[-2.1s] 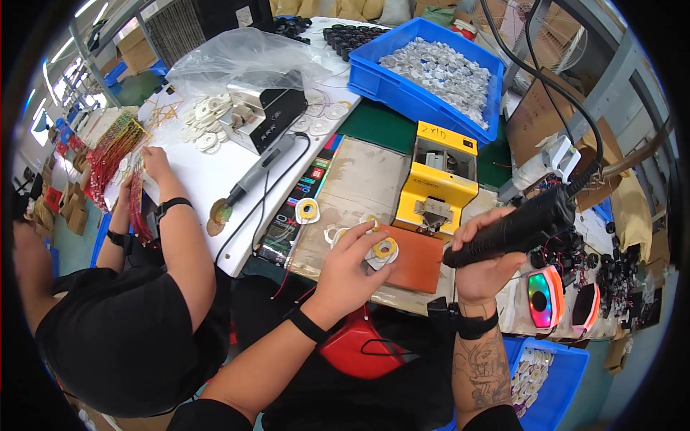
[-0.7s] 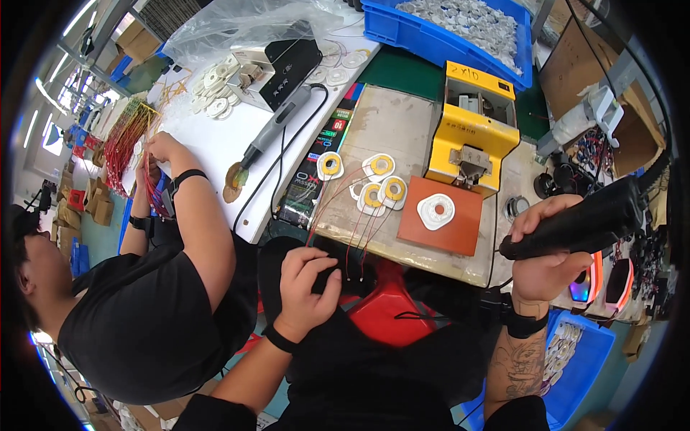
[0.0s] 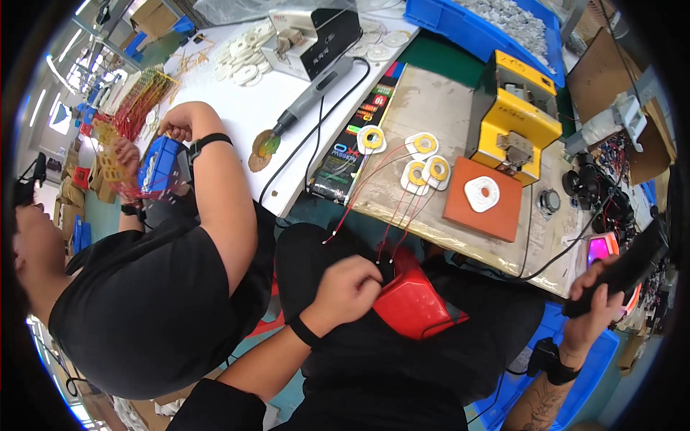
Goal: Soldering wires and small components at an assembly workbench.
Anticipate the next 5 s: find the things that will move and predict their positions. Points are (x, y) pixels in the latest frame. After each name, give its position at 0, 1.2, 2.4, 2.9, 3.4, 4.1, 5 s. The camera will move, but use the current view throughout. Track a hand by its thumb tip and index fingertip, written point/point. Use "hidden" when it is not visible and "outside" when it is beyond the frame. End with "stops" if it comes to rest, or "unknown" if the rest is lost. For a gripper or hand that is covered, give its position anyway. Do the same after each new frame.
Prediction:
black electric screwdriver: (620, 274) (624, 247) (589, 233) (582, 187) (592, 187) stops
white plastic housing: (482, 194) (482, 194) (482, 194) (482, 194) (482, 194) (478, 192) (471, 263)
yellow and green ring circuit board with wires: hidden hidden (370, 283) (355, 312) (475, 297) (488, 302) (489, 271)
right hand: (605, 287)/(607, 254) (606, 272)/(610, 269) (551, 236)/(544, 235) (549, 186)/(558, 180) (475, 317)/(482, 301) (497, 312)/(497, 307) (496, 290)/(503, 274)

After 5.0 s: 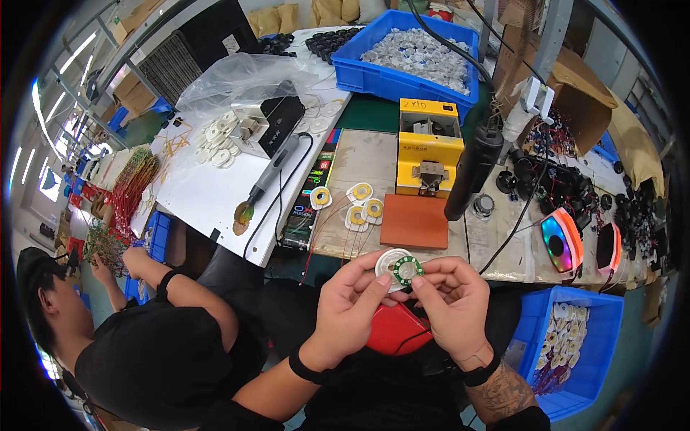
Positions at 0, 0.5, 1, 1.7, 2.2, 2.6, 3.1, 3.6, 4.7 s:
black electric screwdriver: (472, 172) (472, 172) (472, 172) (472, 172) (472, 172) (472, 172) (472, 172) (472, 172) (456, 127)
white plastic housing: (392, 267) (402, 268) (400, 276) (409, 277) (411, 278) (413, 278) (410, 279) (400, 274) (416, 227)
yellow and green ring circuit board with wires: (406, 269) (404, 272) (404, 274) (423, 281) (415, 280) (418, 280) (413, 280) (402, 273) (413, 223)
left hand: (388, 279)/(387, 252) (391, 287)/(397, 261) (390, 284)/(398, 265) (411, 300)/(409, 261) (409, 299)/(411, 264) (407, 298)/(410, 266) (406, 298)/(408, 267) (398, 280)/(394, 257) (412, 235)/(413, 222)
right hand: (416, 282)/(421, 270) (412, 293)/(414, 286) (416, 289)/(424, 272) (433, 284)/(440, 276) (428, 282)/(432, 272) (431, 282)/(434, 272) (423, 282)/(429, 272) (409, 275)/(408, 268) (499, 144)/(448, 127)

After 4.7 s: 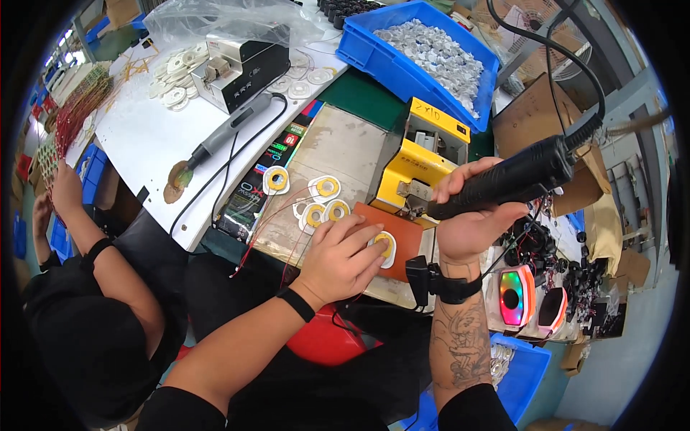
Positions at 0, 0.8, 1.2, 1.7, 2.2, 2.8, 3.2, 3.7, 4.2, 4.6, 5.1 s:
black electric screwdriver: (505, 182) (489, 192) (486, 189) (474, 212) (468, 210) (458, 197) (492, 180) (482, 204) (464, 228) (460, 233) (451, 238)
right hand: (537, 221)/(474, 163) (529, 233)/(473, 173) (528, 228)/(469, 173) (516, 253)/(455, 199) (509, 252)/(449, 197) (494, 235)/(437, 191) (535, 216)/(482, 162) (529, 245)/(467, 187) (508, 270)/(443, 215) (514, 274)/(443, 220) (501, 282)/(435, 222)

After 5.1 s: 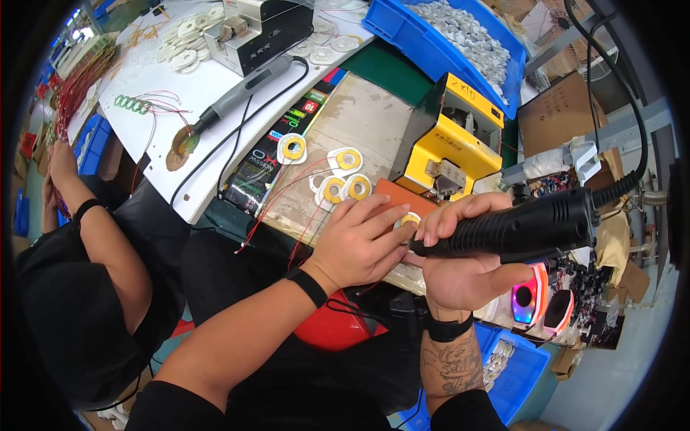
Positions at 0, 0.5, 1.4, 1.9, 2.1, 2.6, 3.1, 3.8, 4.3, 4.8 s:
black electric screwdriver: (509, 228) (507, 232) (512, 222) (505, 220) (505, 224) (530, 268) (538, 301) (533, 293) (529, 294) (522, 291)
white plastic housing: (409, 226) (409, 227) (409, 230) (408, 230) (408, 229) (408, 230) (398, 213) (346, 170) stops
yellow and green ring circuit board with wires: (409, 225) (409, 226) (409, 228) (408, 228) (408, 227) (408, 226) (400, 212) (347, 167) stops
left hand: (401, 250)/(408, 228) (403, 248)/(411, 227) (406, 255)/(410, 226) (404, 253)/(410, 226) (405, 253)/(410, 226) (404, 251)/(412, 225) (400, 219)/(404, 191) (292, 144)/(281, 133) (297, 153)/(280, 141) (299, 153)/(287, 133)
right hand: (541, 281)/(471, 207) (538, 288)/(472, 210) (540, 269)/(477, 203) (529, 267)/(470, 201) (527, 269)/(469, 204) (537, 315)/(499, 240) (533, 334)/(516, 289) (501, 321)/(506, 289) (492, 320)/(500, 290) (485, 318)/(494, 289)

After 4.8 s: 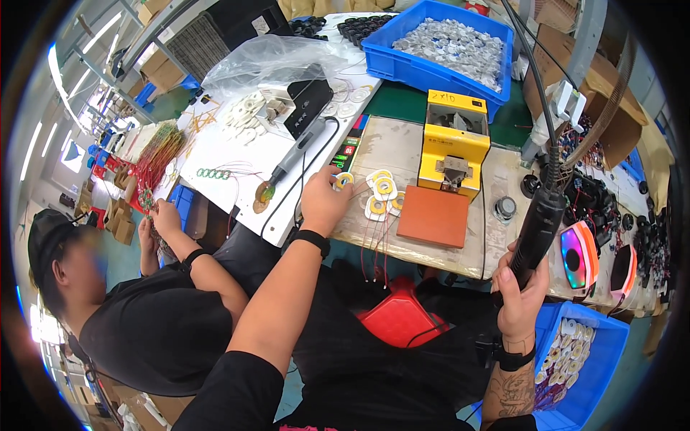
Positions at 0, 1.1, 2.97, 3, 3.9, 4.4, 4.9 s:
black electric screwdriver: (535, 238) (531, 232) (530, 230) (527, 231) (538, 230) (538, 221) (534, 224)
white housing with wired yellow ring: (343, 182) (341, 181) (449, 270) (449, 270) (445, 256) stops
left hand: (349, 185)/(337, 173) (349, 182)/(341, 179) (431, 273)/(442, 258) (432, 273)/(443, 259) (436, 271)/(436, 248) stops
right hand: (500, 268)/(512, 245) (497, 265)/(510, 242) (455, 266)/(463, 246) (454, 266)/(463, 245) (461, 259)/(488, 237) (465, 256)/(489, 241) (463, 252)/(487, 237)

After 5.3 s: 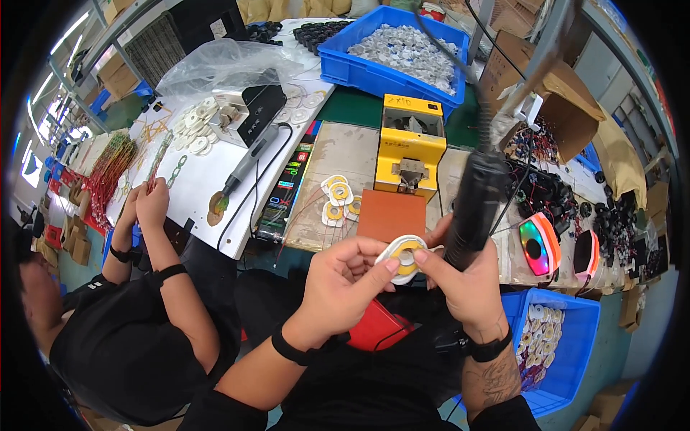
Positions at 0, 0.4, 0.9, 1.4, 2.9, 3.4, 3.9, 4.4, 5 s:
black electric screwdriver: (474, 209) (465, 190) (461, 131) (450, 136) (452, 129) (454, 139) (494, 99) (466, 117) (455, 135)
white housing with wired yellow ring: (404, 259) (386, 229) (392, 222) stops
left hand: (394, 264)/(395, 250) (390, 232)/(386, 208) (391, 224)/(392, 210) (390, 228)/(392, 218) stops
right hand: (417, 251)/(433, 233) (420, 211)/(434, 202) (490, 144)/(438, 131) (483, 150)/(430, 141) (464, 143)/(436, 123) (464, 152)/(436, 137) (524, 89)/(475, 82) (481, 119)/(451, 103) (455, 141)/(439, 127)

